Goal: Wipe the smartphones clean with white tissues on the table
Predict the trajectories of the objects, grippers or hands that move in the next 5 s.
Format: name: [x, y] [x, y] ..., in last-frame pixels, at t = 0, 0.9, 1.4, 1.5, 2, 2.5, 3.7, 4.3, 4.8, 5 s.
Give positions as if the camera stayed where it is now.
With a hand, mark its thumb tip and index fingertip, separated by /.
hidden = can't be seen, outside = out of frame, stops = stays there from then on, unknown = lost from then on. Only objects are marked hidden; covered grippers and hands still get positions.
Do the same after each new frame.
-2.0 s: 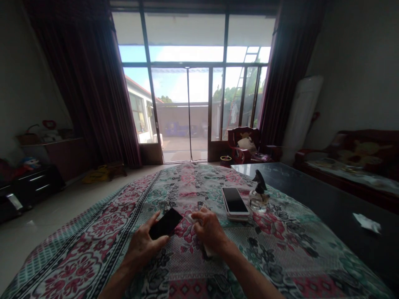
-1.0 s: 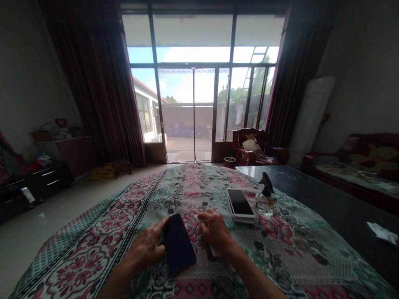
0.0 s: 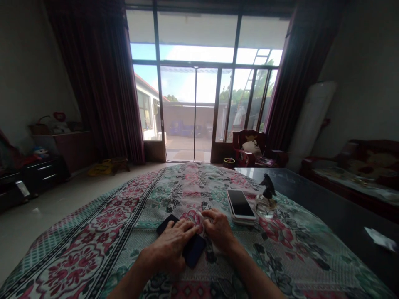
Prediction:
dark smartphone with red edge: [183, 241] [181, 225] [179, 219] [180, 217] [181, 220] [180, 219] [181, 218] [183, 220] stops
white tissue: [216, 249] [217, 247] [208, 252] [207, 256] [209, 255] [208, 258] [206, 261] [208, 258] stops
left hand: [184, 266]/[203, 229] [182, 238]/[190, 209] [183, 229]/[186, 204] [182, 227]/[185, 203] [185, 231]/[188, 205] [185, 228]/[186, 204] [185, 228]/[186, 203] [188, 230]/[188, 204] stops
right hand: [207, 220]/[199, 216] [207, 215]/[201, 215] [196, 216]/[191, 216] [194, 219]/[190, 218] [197, 217]/[192, 217] [194, 220]/[190, 219] [193, 219]/[189, 220] [195, 218]/[191, 218] stops

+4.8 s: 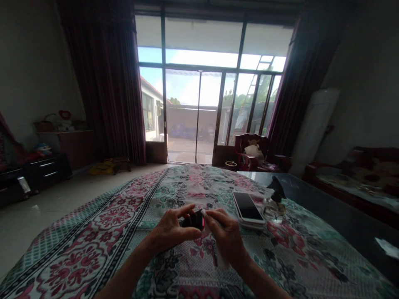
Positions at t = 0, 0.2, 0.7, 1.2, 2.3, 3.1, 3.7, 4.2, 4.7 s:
dark smartphone with red edge: [193, 221] [192, 221] [192, 222] [187, 217] [176, 224] [189, 216] [191, 240] [188, 251] [180, 245]
white tissue: [221, 258] [220, 259] [221, 258] [220, 264] [222, 263] [226, 254] [229, 251] [228, 259] [231, 268]
left hand: [198, 232]/[197, 205] [198, 231]/[195, 204] [197, 232]/[196, 205] [193, 224]/[192, 202] [182, 207]/[183, 195] [195, 226]/[193, 201] [203, 263]/[207, 223] [192, 242]/[196, 218] [160, 236]/[156, 225]
right hand: [206, 215]/[202, 216] [205, 217]/[201, 217] [206, 216]/[202, 216] [202, 219]/[197, 219] [201, 220]/[196, 219] [211, 215]/[206, 214] [214, 213]/[210, 213] [209, 222]/[205, 222] [215, 225]/[210, 226]

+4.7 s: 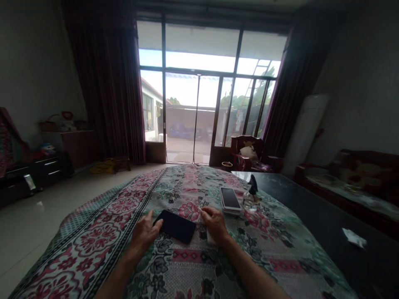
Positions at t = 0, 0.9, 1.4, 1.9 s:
dark smartphone with red edge: [175, 226] [172, 225] [169, 220] [184, 204]
white tissue: [210, 238] [207, 258] stops
left hand: [160, 218]/[157, 211] [157, 228]/[155, 220] [160, 224]/[157, 218] [180, 209]/[181, 200]
right hand: [201, 210]/[199, 211] [180, 238]/[181, 216] [174, 236]/[178, 217] [189, 215]/[192, 202]

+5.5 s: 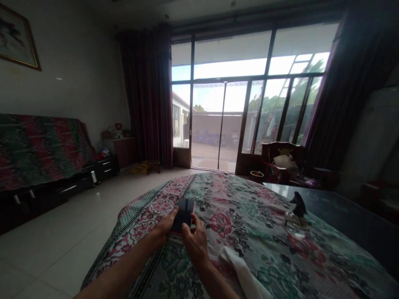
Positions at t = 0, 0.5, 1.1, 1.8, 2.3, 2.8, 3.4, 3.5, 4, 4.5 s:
dark smartphone with red edge: [183, 215] [149, 215] [154, 216] stops
stack of white smartphones: hidden [138, 235] [145, 234] [148, 236] [148, 236] [147, 239] [149, 236] stops
white tissue: [243, 272] [243, 272] [243, 272] [243, 272] [243, 272] [243, 272] [243, 272] [243, 272] [233, 260] [230, 242]
left hand: [181, 204]/[182, 217] [149, 207]/[144, 220] [146, 208]/[146, 219] [147, 211]/[150, 211] [147, 211]/[150, 210] [146, 212]/[148, 212] [140, 216]/[140, 211] [145, 216]/[145, 208] [215, 240]/[216, 237] [237, 229]/[235, 232]
right hand: [187, 223]/[190, 214] [152, 237]/[153, 222] [154, 236]/[155, 218] [157, 235]/[161, 216] [157, 236]/[161, 217] [155, 238]/[159, 218] [173, 251]/[168, 236] [195, 244]/[187, 235] [240, 264]/[241, 264] [238, 236]/[234, 234]

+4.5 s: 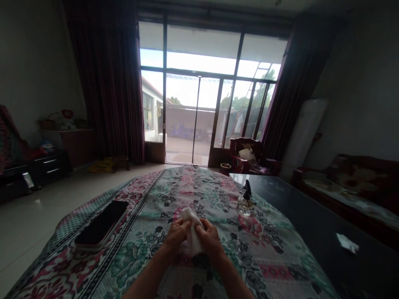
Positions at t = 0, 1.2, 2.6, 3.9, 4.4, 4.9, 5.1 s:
white tissue: [191, 232] [191, 243] [186, 228] [192, 231] [188, 233] stops
left hand: [195, 219]/[194, 222] [191, 218]/[195, 221] [182, 213]/[187, 212] [182, 235]/[192, 216] [183, 228]/[188, 214] [186, 229]/[188, 220] [188, 227]/[190, 220]
right hand: [195, 226]/[193, 224] [198, 221]/[196, 217] [204, 219]/[200, 214] [207, 216]/[205, 218] [204, 219]/[201, 221] [192, 224]/[189, 224] [194, 225]/[190, 225]

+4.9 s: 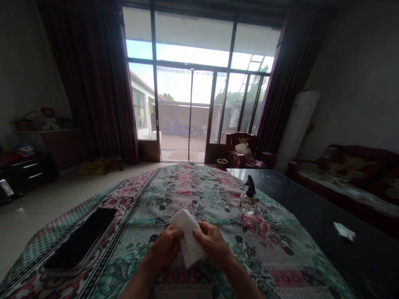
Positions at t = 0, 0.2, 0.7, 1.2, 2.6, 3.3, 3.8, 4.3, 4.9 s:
white tissue: [189, 237] [189, 236] [187, 232] [185, 231] [179, 228] hidden hidden hidden [181, 225]
clear spray bottle with black nozzle: [248, 199] [248, 199] [248, 199] [248, 199] [248, 199] [249, 199] [245, 203] [226, 237] [214, 250]
left hand: [185, 236]/[187, 225] [188, 234]/[189, 224] [182, 217]/[188, 218] [180, 218]/[181, 217] [181, 221]/[183, 215] unknown
right hand: [192, 230]/[189, 229] [194, 231]/[189, 230] [195, 229]/[188, 228] [187, 240]/[186, 224] [202, 223]/[200, 221] [248, 197]/[252, 189] [239, 195]/[240, 197] [214, 226]/[210, 216] [203, 252]/[199, 252]

